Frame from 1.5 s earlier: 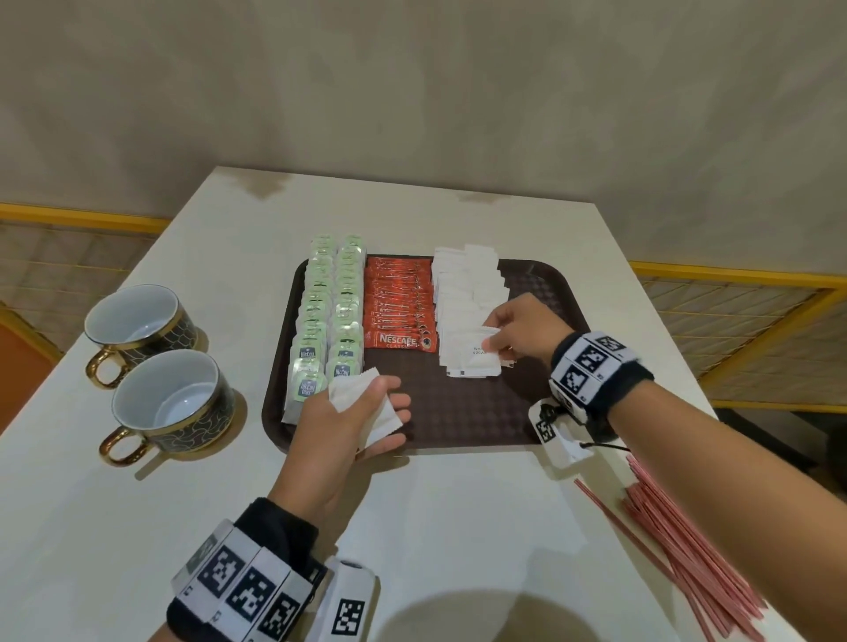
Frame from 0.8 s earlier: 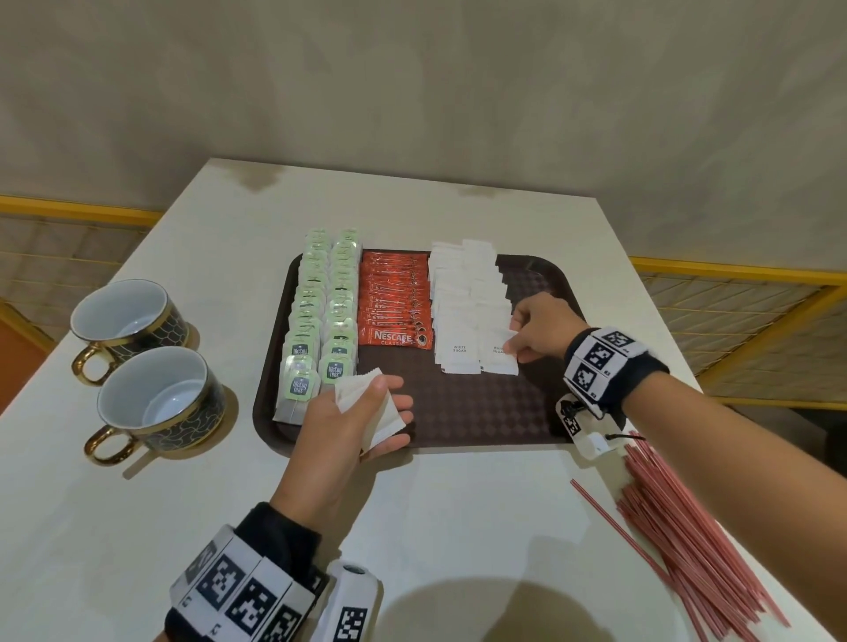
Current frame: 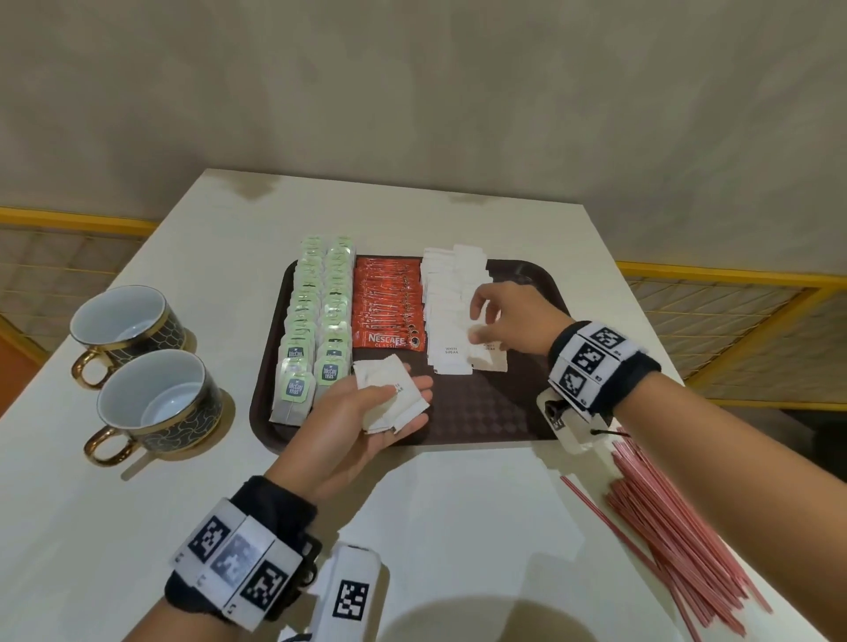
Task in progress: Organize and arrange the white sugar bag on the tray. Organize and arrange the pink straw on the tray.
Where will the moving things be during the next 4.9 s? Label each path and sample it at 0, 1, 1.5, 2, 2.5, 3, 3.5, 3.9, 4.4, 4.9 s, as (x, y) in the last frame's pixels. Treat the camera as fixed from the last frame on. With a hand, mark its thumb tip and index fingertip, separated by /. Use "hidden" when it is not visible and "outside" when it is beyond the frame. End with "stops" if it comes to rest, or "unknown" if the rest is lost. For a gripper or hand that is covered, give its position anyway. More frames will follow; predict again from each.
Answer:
white sugar packet: (388, 389) (454, 364) (455, 363) (455, 363) (455, 363) hidden hidden hidden hidden hidden
white sugar packet: hidden (366, 403) (421, 399) (504, 363) (494, 362) stops
white sugar packet: (393, 398) (366, 407) (398, 405) (391, 406) (403, 392) (458, 379) stops
left hand: (396, 387)/(412, 367) (377, 388)/(390, 373) (419, 393)/(425, 368) (402, 402)/(413, 374) (418, 401)/(418, 373) (419, 407)/(407, 368) (479, 425)/(475, 374) (485, 427)/(468, 387) (476, 406)/(466, 357) (556, 468)/(565, 441)
right hand: (470, 339)/(475, 320) (459, 363)/(461, 346) (401, 362)/(404, 341) (509, 347)/(498, 342) (439, 331)/(447, 324) (470, 367)/(469, 357) (506, 352)/(517, 341) (497, 359)/(510, 348) (535, 325)/(542, 319) (608, 565)/(649, 497)

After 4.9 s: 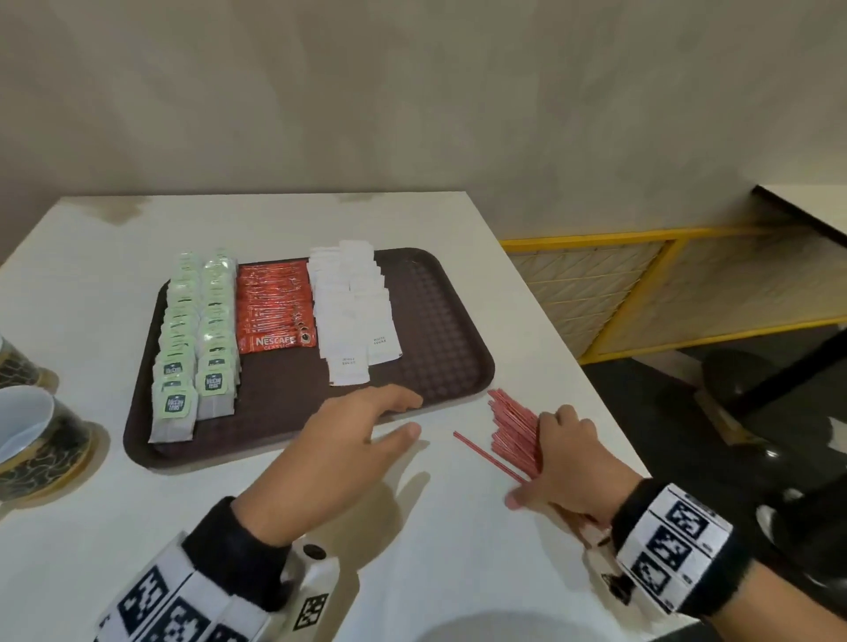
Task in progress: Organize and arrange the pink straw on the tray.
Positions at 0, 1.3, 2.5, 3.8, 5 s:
bundle of pink straws: (543, 463) (406, 470) (143, 504) (112, 463) (312, 314)
left hand: (420, 419)/(430, 394) (336, 458)/(384, 490) (269, 400)/(309, 365) (264, 414)/(269, 414) (350, 410)/(333, 413)
right hand: (498, 500)/(531, 434) (364, 382)/(400, 417) (188, 493)/(198, 516) (85, 446)/(130, 328) (285, 284)/(287, 310)

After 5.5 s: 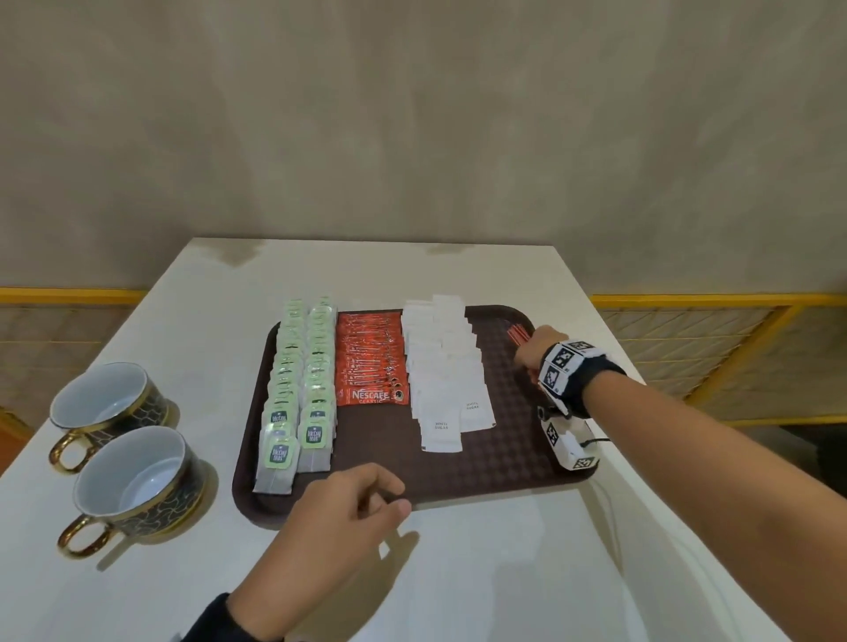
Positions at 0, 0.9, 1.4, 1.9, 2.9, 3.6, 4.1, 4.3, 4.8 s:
bundle of pink straws: (532, 352) (524, 363) (520, 361) (527, 365) (523, 362) stops
left hand: (407, 498)/(407, 495) (415, 492)/(415, 497) (411, 490)/(414, 498) (419, 483)/(424, 493) (439, 479)/(445, 480) (441, 486)/(453, 476) (429, 498)/(437, 480) stops
right hand: (514, 359)/(527, 359) (519, 357)/(526, 353) (521, 358)/(525, 350) (499, 357)/(514, 357) (524, 326)/(512, 326) (489, 347)/(487, 333) (481, 362)/(470, 331) (489, 364)/(479, 337) (492, 366)/(475, 324)

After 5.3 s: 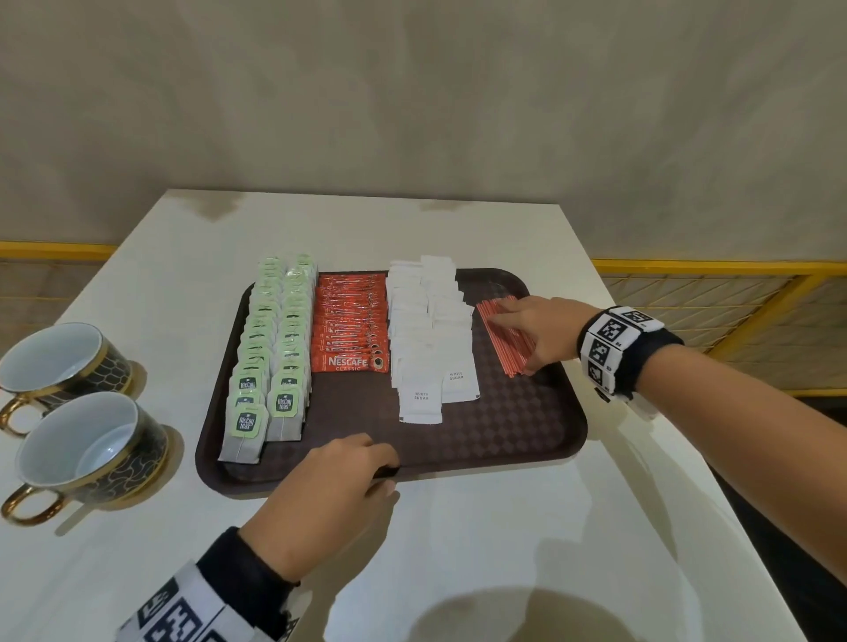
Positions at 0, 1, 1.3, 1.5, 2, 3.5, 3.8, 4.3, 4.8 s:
bundle of pink straws: (510, 336) (508, 333) (509, 364) stops
brown plastic tray: (392, 372) (392, 372) (390, 381) (388, 409) (390, 417) stops
left hand: (399, 471)/(407, 463) (348, 470)/(368, 465) (315, 483)/(330, 477) (321, 528)/(327, 529) (399, 331)/(400, 327) (406, 285)/(400, 284) (400, 282)/(397, 278) (391, 293)/(381, 279) (396, 302)/(384, 277)
right hand: (521, 373)/(489, 312) (494, 371)/(485, 333) (503, 484)/(511, 476) (493, 477)/(524, 489) (486, 345)/(478, 349) (446, 285)/(440, 282) (452, 274)/(458, 277) (461, 282)/(458, 286) (441, 299)/(444, 296)

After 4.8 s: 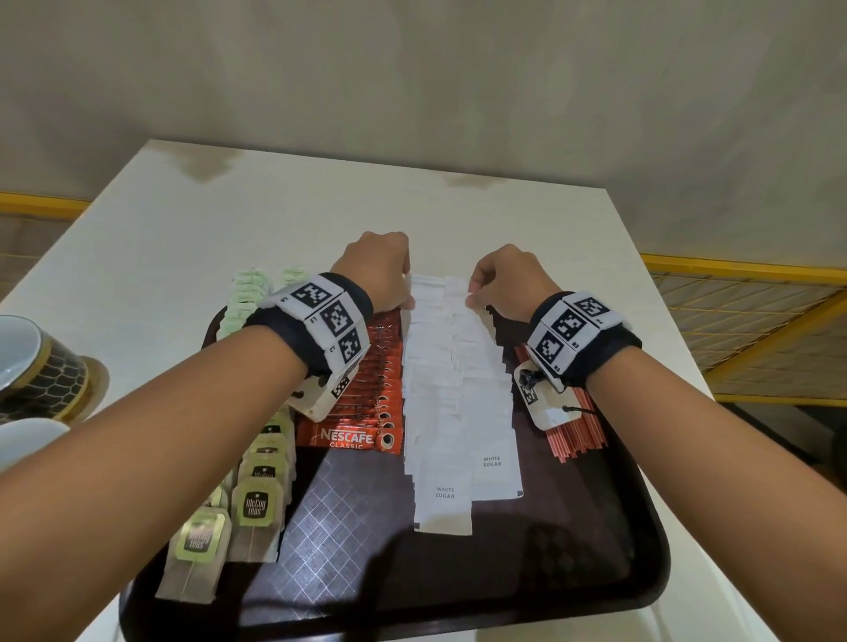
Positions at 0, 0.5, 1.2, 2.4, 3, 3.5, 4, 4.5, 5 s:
left hand: (416, 303)/(404, 271) (421, 296)/(425, 296) (415, 279)/(419, 284) (450, 284)/(454, 293) (415, 305)/(419, 312) (431, 315)/(419, 304) (413, 307)/(419, 314) (415, 325)/(418, 328) (410, 318)/(424, 324)
right hand: (470, 301)/(474, 298) (475, 298)/(473, 291) (490, 300)/(490, 299) (490, 318)/(494, 324) (497, 321)/(498, 310) (482, 326)/(493, 316) (487, 329)/(498, 328) (492, 332)/(487, 329) (491, 325)/(485, 323)

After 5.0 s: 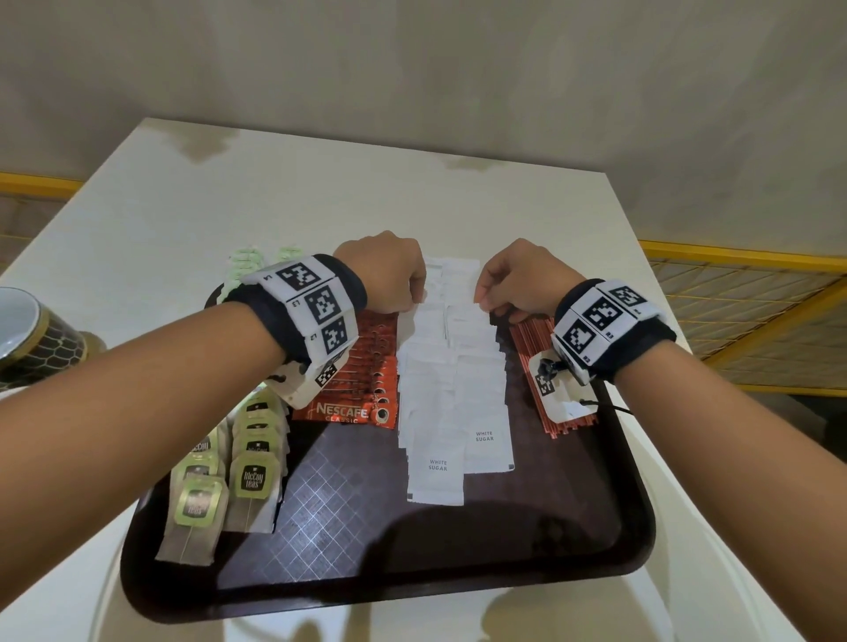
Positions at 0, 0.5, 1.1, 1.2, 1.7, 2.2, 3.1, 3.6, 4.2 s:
left hand: (405, 297)/(419, 304) (414, 315)/(416, 314) (422, 313)/(418, 314) (418, 308)/(419, 311) (418, 329)/(420, 329) (422, 331)/(422, 333) (417, 333)/(419, 317) (427, 337)/(419, 313) (428, 308)/(427, 310)
right hand: (486, 305)/(480, 303) (485, 328)/(492, 320) (489, 321)/(485, 314) (486, 318)/(488, 312) (497, 345)/(502, 332) (492, 344)/(498, 330) (494, 352)/(504, 339) (492, 352)/(505, 339) (491, 333)/(498, 327)

